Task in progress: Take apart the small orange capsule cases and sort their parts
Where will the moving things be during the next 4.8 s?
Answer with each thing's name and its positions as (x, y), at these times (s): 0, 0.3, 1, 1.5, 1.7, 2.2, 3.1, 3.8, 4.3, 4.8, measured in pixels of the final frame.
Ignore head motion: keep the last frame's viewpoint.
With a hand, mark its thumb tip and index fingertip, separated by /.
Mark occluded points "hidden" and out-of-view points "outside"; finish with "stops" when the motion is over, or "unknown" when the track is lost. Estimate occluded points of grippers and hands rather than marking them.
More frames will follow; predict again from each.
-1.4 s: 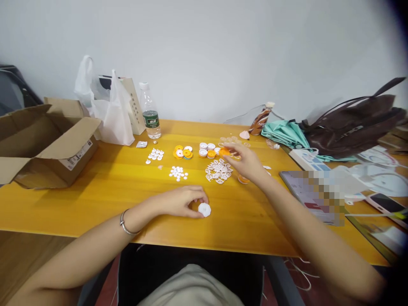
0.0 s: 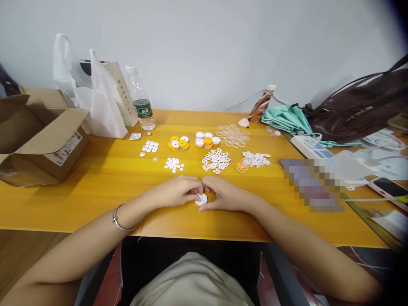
white round capsule disc: (201, 200) (202, 192) (202, 190) (202, 190) (202, 190) (204, 190) hidden hidden (203, 190) (203, 190)
left hand: (203, 197)/(202, 197) (202, 192)/(201, 192) (198, 188)/(197, 187) (175, 163)/(174, 166) (176, 164)/(173, 167) (203, 193)/(206, 193) (205, 193)/(201, 191) (208, 194)/(204, 190) (177, 161)/(175, 163) (181, 162)/(183, 160)
right hand: (202, 211)/(207, 195) (204, 199)/(204, 192) (205, 195)/(200, 190) (205, 196)/(200, 189) (206, 196)/(200, 189) (205, 196)/(206, 192) (204, 198)/(213, 192) (204, 198)/(212, 193) (206, 196)/(200, 188) (207, 196)/(199, 188)

